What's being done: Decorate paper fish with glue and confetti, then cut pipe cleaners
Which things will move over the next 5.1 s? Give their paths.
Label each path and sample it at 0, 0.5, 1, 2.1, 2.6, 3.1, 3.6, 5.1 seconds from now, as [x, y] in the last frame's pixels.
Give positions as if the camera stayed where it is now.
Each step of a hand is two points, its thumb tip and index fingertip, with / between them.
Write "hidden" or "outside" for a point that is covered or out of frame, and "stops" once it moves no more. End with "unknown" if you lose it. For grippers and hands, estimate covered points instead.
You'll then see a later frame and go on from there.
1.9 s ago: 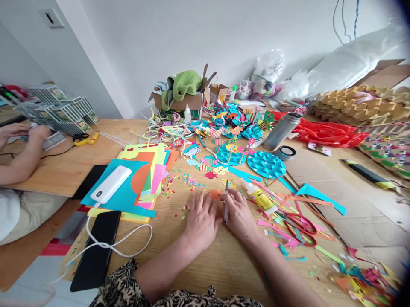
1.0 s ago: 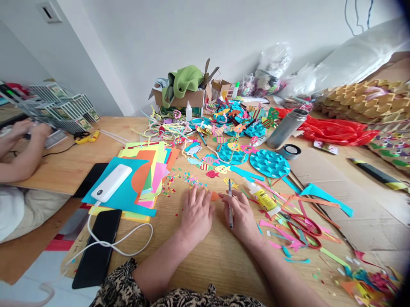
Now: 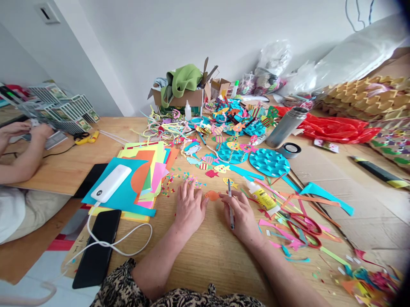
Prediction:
grey ballpoint pen: [231, 204] [231, 204] [233, 204] [235, 198] [235, 199] [241, 203] [238, 203] [247, 224]
left hand: [206, 198]/[202, 192] [204, 197]/[201, 191] [201, 199]/[205, 193] [222, 223]/[222, 204] [222, 223]/[221, 204] [221, 223]/[221, 205] [221, 223]/[221, 205] [176, 185]/[181, 184]
right hand: [227, 204]/[219, 201] [227, 204]/[219, 200] [228, 203]/[220, 196] [223, 195]/[223, 197] [223, 195]/[223, 198] [228, 198]/[228, 198] [226, 199]/[226, 200] [235, 215]/[229, 208]

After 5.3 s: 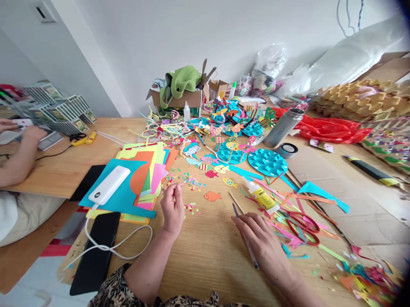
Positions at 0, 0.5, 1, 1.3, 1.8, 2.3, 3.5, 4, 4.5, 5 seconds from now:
grey ballpoint pen: [246, 236] [236, 235] [236, 235] [236, 235] [233, 235] [239, 236] [254, 226] stops
glue bottle with yellow label: [263, 199] [263, 199] [263, 199] [266, 193] [253, 224] [260, 216] [258, 234] [264, 232] [263, 223] [283, 181]
left hand: [179, 186]/[183, 186] [183, 188]/[186, 188] [185, 191]/[188, 191] [207, 206]/[211, 207] [237, 253]/[239, 242] [245, 254]/[242, 242] [222, 223]/[221, 206] [222, 223]/[221, 205] stops
right hand: [240, 232]/[229, 220] [249, 227]/[235, 215] [258, 197]/[258, 186] [261, 195]/[264, 181] [255, 219]/[247, 208] [259, 212]/[254, 199] [262, 228]/[253, 217] [267, 226]/[258, 214] [267, 214]/[260, 206] [290, 182]/[283, 174]

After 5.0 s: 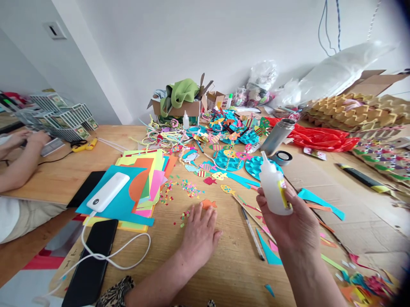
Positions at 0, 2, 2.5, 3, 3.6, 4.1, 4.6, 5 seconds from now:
glue bottle with yellow label: [275, 188] hidden [358, 141] [240, 190] [242, 194] [242, 195] [239, 197] [235, 202]
left hand: [221, 232]/[216, 213] [218, 226]/[223, 214] [217, 225]/[221, 214] [216, 225]/[218, 211] [218, 229]/[218, 213] [219, 228]/[220, 218] [218, 229]/[218, 218] [214, 226]/[211, 210]

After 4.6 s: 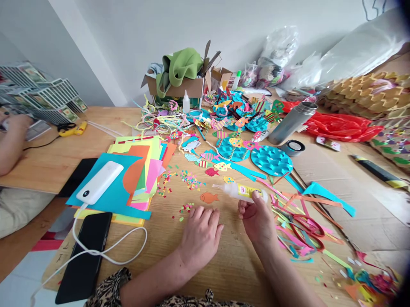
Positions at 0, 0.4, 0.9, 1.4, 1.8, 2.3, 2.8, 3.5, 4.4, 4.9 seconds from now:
glue bottle with yellow label: [245, 193] [240, 197] [237, 200] [236, 199] [235, 198] [235, 199] [236, 199] [236, 199] [233, 201] [234, 202]
left hand: [220, 225]/[221, 212] [216, 220]/[213, 203] stops
right hand: [252, 192]/[248, 197] [243, 196]/[245, 201] [236, 200]/[242, 197] [234, 201]/[242, 195] [233, 201]/[241, 195] [233, 203]/[240, 194] [233, 202]/[241, 195] [237, 204]/[242, 196] [237, 207]/[239, 197] [238, 209]/[239, 198]

